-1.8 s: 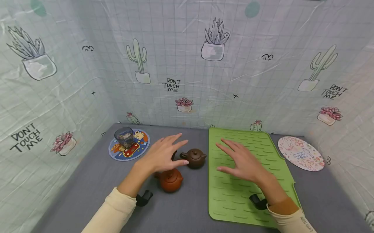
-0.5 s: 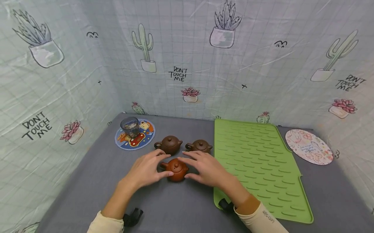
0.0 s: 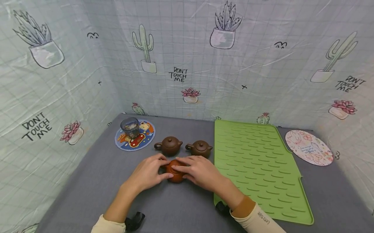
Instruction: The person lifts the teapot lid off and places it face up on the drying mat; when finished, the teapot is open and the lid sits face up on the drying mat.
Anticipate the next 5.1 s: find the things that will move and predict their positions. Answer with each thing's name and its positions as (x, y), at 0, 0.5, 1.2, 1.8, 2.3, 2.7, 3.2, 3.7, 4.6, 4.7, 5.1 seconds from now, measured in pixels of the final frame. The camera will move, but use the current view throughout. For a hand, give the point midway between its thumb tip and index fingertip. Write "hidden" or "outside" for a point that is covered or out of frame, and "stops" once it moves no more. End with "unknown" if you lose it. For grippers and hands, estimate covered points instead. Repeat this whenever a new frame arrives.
red-orange clay teapot lid: (176, 168) (177, 168) (177, 166) (191, 157) (208, 154) (218, 154) (222, 166) (224, 178) (223, 185) stops
right hand: (176, 173) (177, 174) (178, 171) (192, 162) (208, 158) (217, 156) (223, 168) (223, 184) (222, 188) stops

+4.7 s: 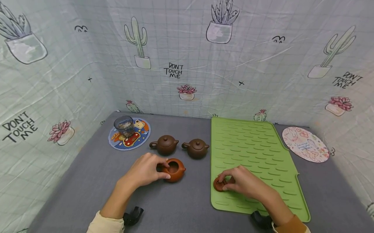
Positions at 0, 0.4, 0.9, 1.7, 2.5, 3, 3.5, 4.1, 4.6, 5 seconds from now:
left hand: (168, 174) (168, 174) (169, 174) (174, 167) (190, 151) (191, 151) (191, 149) (191, 148) (191, 149) (194, 151)
right hand: (219, 188) (219, 188) (219, 189) (220, 184) (205, 153) (197, 151) (197, 151) (197, 151) (198, 149) (202, 145)

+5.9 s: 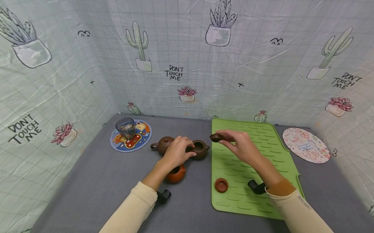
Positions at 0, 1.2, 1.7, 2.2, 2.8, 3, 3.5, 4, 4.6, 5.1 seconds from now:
dark brown clay teapot lid: (216, 137) (220, 149) (220, 159) (220, 164) stops
left hand: (195, 153) (194, 153) (195, 152) (194, 152) (195, 152) (194, 152) (195, 152) (195, 152) (189, 146) (170, 137)
right hand: (217, 138) (222, 152) (220, 163) (221, 168) (219, 165) (219, 164) (219, 164) (220, 166) (216, 158) (189, 144)

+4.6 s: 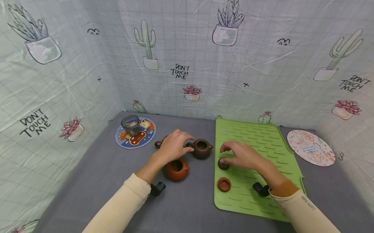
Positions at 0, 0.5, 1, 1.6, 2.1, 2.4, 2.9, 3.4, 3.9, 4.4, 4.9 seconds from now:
brown clay teapot lid: (171, 139) (171, 139) (171, 139) (171, 139) (171, 139) (171, 139) (173, 135) (177, 131) (186, 123) (200, 116) (206, 117)
left hand: (193, 145) (174, 136) (165, 142) (163, 146) (164, 146) (164, 146) (166, 145) stops
right hand: (220, 158) (194, 143) (173, 146) (169, 147) (170, 146) (169, 146) (172, 140) (176, 134) (185, 124) (201, 118) (208, 120)

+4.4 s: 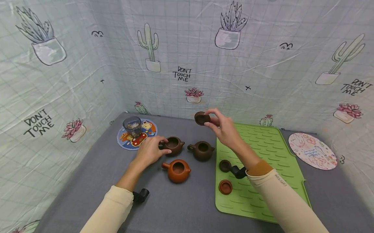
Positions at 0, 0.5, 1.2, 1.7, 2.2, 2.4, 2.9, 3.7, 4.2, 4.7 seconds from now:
brown clay teapot lid: (202, 118) (208, 119) (220, 121) (228, 126) (229, 135) (228, 137) (225, 145) stops
right hand: (203, 120) (210, 122) (221, 123) (229, 128) (229, 137) (228, 139) (226, 147) stops

